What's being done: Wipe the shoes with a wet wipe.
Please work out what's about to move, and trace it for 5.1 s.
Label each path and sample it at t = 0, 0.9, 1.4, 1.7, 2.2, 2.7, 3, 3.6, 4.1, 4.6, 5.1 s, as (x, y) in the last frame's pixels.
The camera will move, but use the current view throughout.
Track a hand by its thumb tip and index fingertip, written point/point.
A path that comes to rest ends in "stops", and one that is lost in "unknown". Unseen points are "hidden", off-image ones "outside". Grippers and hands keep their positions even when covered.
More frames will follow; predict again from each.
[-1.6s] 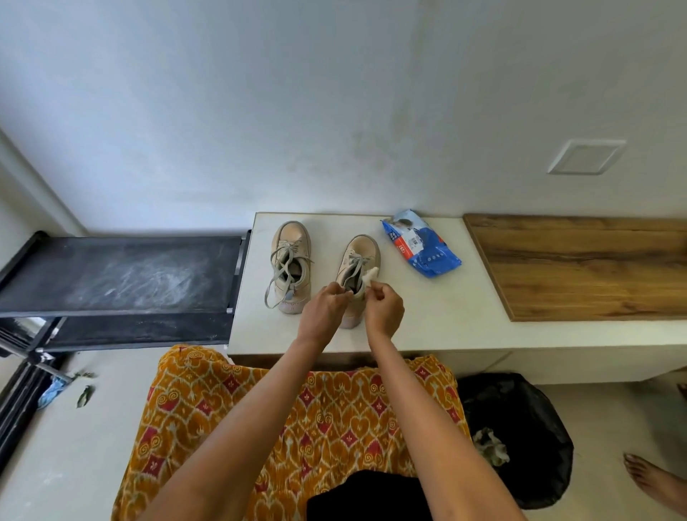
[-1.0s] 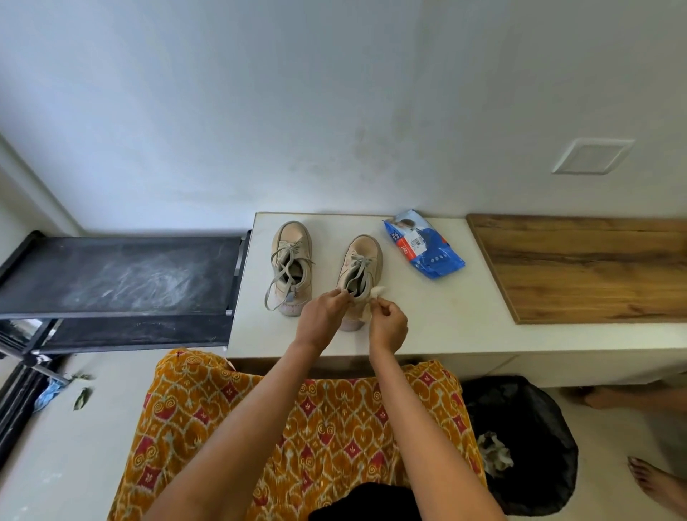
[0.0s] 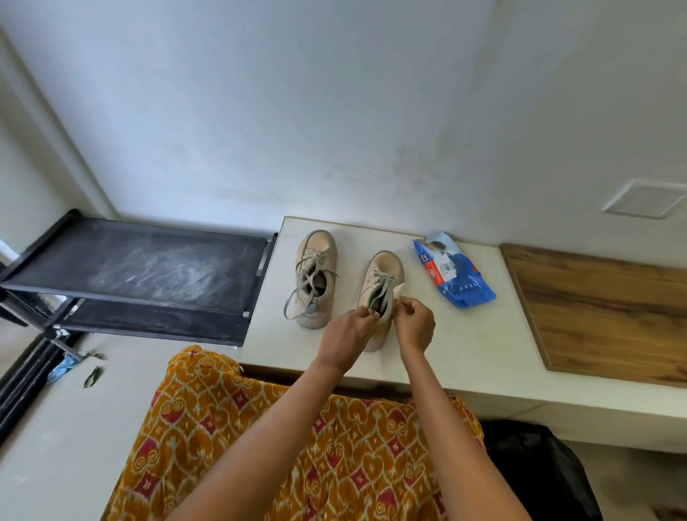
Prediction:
beige lace-up sneaker: (379, 294) (380, 297) (381, 296) (380, 297) (366, 290) stops
white wet wipe: (398, 291) (399, 312) (386, 337) (378, 341) (373, 337) (382, 326) (384, 322) (382, 334) (384, 327) (385, 335) (387, 328)
left hand: (372, 337)/(372, 330) (370, 333)/(376, 320) (369, 331)/(373, 323) (369, 331)/(373, 324) (364, 329)/(380, 310) (363, 335)/(376, 315) (365, 330)/(377, 313) stops
right hand: (400, 302)/(397, 299) (396, 322)/(395, 317) (394, 329)/(391, 327) (386, 341)/(387, 341) (378, 334)/(379, 333) (388, 322)/(388, 319) (390, 317)/(387, 315) (388, 327)/(386, 324) (385, 325)/(384, 323) (386, 333)/(390, 330) (391, 325)/(388, 319)

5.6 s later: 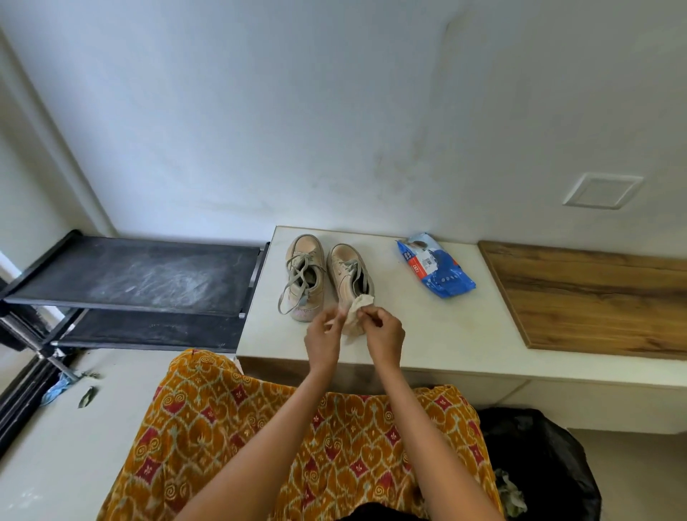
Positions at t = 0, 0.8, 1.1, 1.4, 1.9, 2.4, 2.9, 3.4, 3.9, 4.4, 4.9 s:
white wet wipe: (357, 313) (352, 313) (346, 290) (341, 285) (343, 286) (346, 292) (349, 290) (350, 291) (351, 290) (352, 298) (353, 291)
left hand: (346, 313)/(342, 308) (349, 318)/(344, 314) (344, 300)/(342, 295) (341, 294)/(341, 291) (340, 294)/(345, 296) (347, 300)/(347, 296) (349, 297)/(350, 297) (351, 293)/(352, 295) (352, 296)/(353, 297) (356, 308)/(357, 309) (355, 299)/(358, 301)
right hand: (362, 313)/(359, 309) (366, 299)/(366, 293) (366, 302)/(364, 296) (366, 304)/(364, 297) (365, 304)/(363, 296) (362, 307)/(364, 293) (373, 303)/(372, 295) (373, 305)/(371, 295) (374, 303)/(371, 294) (374, 303)/(369, 293) (371, 297)/(374, 295)

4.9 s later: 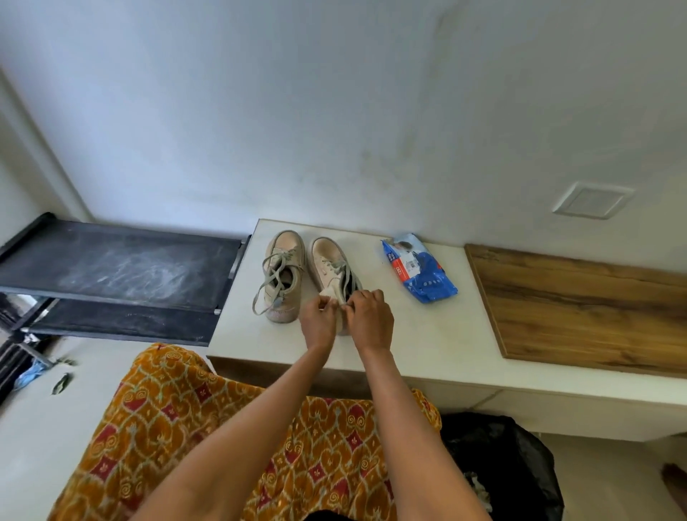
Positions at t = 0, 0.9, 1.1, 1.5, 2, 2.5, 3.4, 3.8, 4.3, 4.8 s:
beige lace-up sneaker: (337, 280) (336, 282) (336, 283) (350, 279) (352, 277) stops
white wet wipe: (331, 294) (332, 273) (335, 288) (335, 278) (336, 276) (335, 275) (355, 283) (355, 282) (344, 269) (333, 272)
left hand: (332, 302)/(334, 305) (336, 277)/(336, 277) (337, 286)/(336, 286) (336, 283)/(337, 281) (336, 279)/(336, 280) (335, 274)/(335, 277) (354, 289)/(359, 287) (352, 286)/(358, 283) (344, 274)/(344, 273) (334, 273)/(333, 271)
right hand: (346, 303)/(351, 301) (355, 301)/(354, 306) (353, 307)/(354, 309) (386, 302)/(384, 295) (372, 298)/(370, 281) (371, 301)/(371, 284) (369, 300)/(371, 283) (367, 303)/(370, 285) (372, 306)/(372, 286) (372, 302)/(372, 287)

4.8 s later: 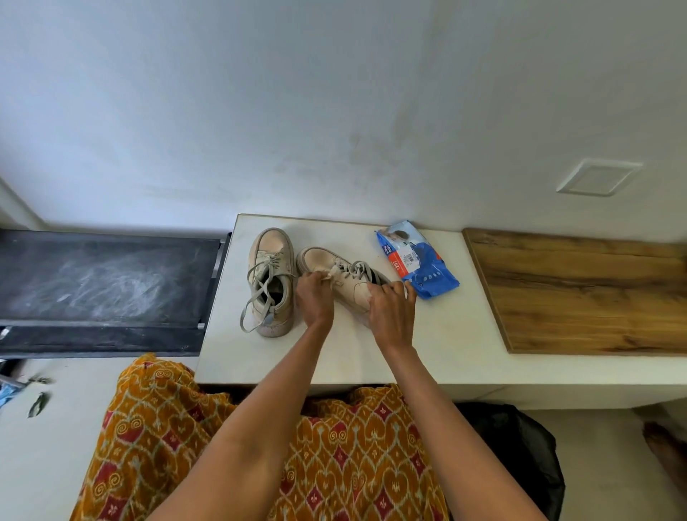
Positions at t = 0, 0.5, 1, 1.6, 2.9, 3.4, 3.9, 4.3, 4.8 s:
white wet wipe: (326, 275) (332, 277) (320, 270) (330, 275) (362, 291) (360, 302) (374, 305) (398, 282) (367, 291)
left hand: (327, 277)/(326, 274) (335, 287)/(335, 284) (321, 276)/(320, 276) (329, 281)/(329, 277) (360, 297)/(364, 291) (369, 305)/(361, 297) (372, 281)/(377, 272) (379, 262)/(384, 256) (370, 265)/(372, 262)
right hand: (372, 308)/(371, 292) (373, 305)/(370, 288) (371, 306)/(371, 288) (362, 311)/(370, 291) (372, 308)/(375, 291) (366, 316)/(370, 302) (390, 308)/(389, 305) (417, 277)/(411, 278) (371, 292)/(370, 285)

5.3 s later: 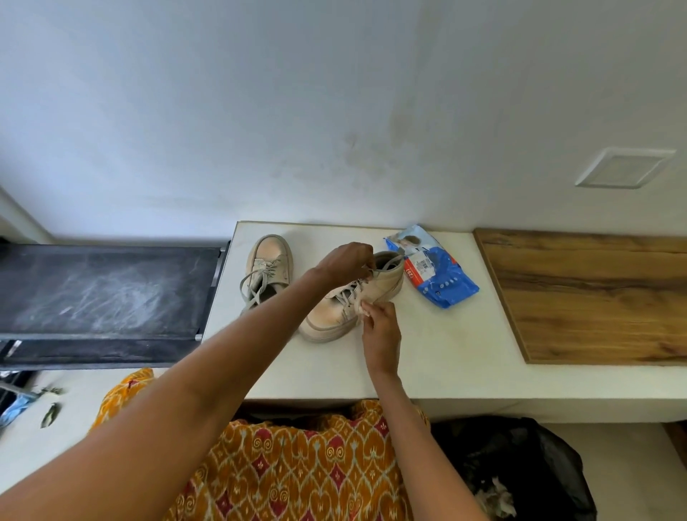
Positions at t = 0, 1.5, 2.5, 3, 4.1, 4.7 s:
beige lace-up sneaker: (352, 298) (341, 316) (342, 309) (342, 307) (350, 297) (349, 297)
white wet wipe: (362, 308) (366, 295) (351, 323) (369, 270) (353, 297) (352, 320)
left hand: (368, 274)/(369, 267) (337, 295)/(361, 276) (336, 294)/(346, 265) (331, 303)/(342, 274) (342, 280)/(350, 264) (345, 287)/(353, 257)
right hand: (364, 315)/(364, 300) (376, 296)/(374, 291) (363, 320)/(356, 319) (374, 270)/(370, 263) (364, 291)/(356, 285) (353, 314)/(355, 310)

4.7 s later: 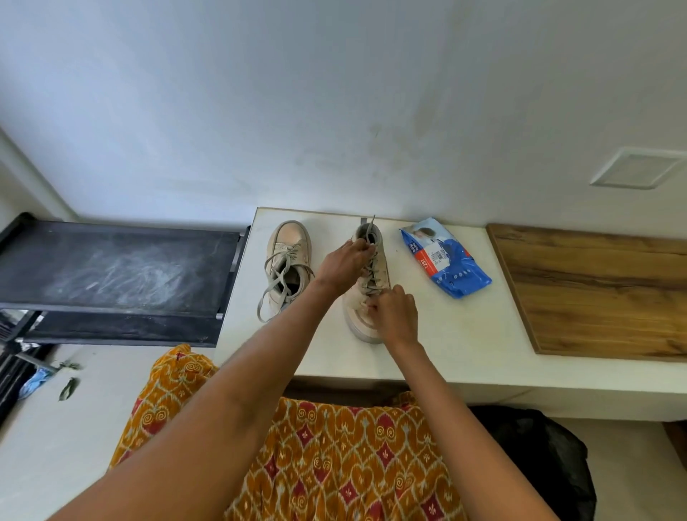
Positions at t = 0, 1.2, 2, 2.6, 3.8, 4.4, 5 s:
beige lace-up sneaker: (367, 283) (369, 283) (370, 281) (369, 283) (369, 284) (383, 289) (377, 292)
white wet wipe: (369, 304) (374, 319) (356, 316) (377, 322) (404, 306) (427, 315) (432, 315)
left hand: (363, 273)/(372, 244) (372, 272)/(372, 238) (370, 273)/(372, 239) (369, 272)/(373, 238) (360, 253)/(362, 252) (355, 262)/(361, 253) (350, 267)/(359, 264)
right hand: (371, 298)/(373, 295) (377, 312)/(368, 309) (363, 323)/(358, 309) (388, 331)/(380, 320) (400, 311)/(398, 313) (430, 318)/(433, 319) (432, 314)/(429, 322)

